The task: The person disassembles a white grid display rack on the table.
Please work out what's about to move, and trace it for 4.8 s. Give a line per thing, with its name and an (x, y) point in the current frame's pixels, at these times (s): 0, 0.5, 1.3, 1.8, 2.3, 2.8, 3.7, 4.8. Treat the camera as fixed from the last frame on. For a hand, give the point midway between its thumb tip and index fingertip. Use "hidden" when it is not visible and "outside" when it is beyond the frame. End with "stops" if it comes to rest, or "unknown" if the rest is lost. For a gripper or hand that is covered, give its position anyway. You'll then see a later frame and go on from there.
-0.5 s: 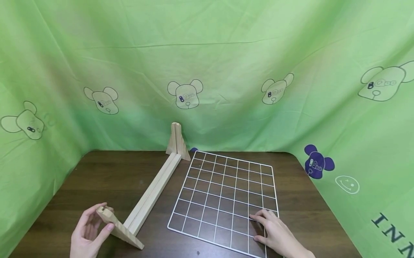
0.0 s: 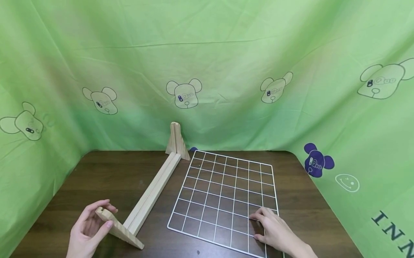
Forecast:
left hand: (121, 212) (120, 212) (121, 213) (121, 212) (121, 214) (121, 214) (126, 215) (132, 217)
right hand: (263, 226) (262, 227) (263, 227) (264, 227) (264, 228) (264, 224) (266, 219) (263, 215)

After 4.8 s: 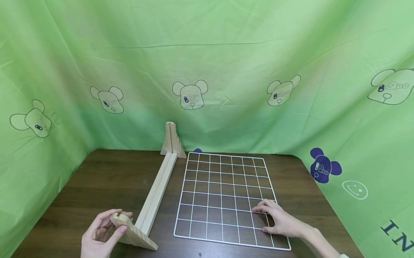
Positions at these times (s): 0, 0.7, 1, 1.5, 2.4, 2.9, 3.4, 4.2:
wooden rack base with triangular ends: (157, 193) (158, 194) (158, 194) (158, 193) (161, 187) stops
left hand: (135, 218) (138, 219) (139, 219) (140, 219) (149, 211) (149, 211) (150, 212) (138, 210)

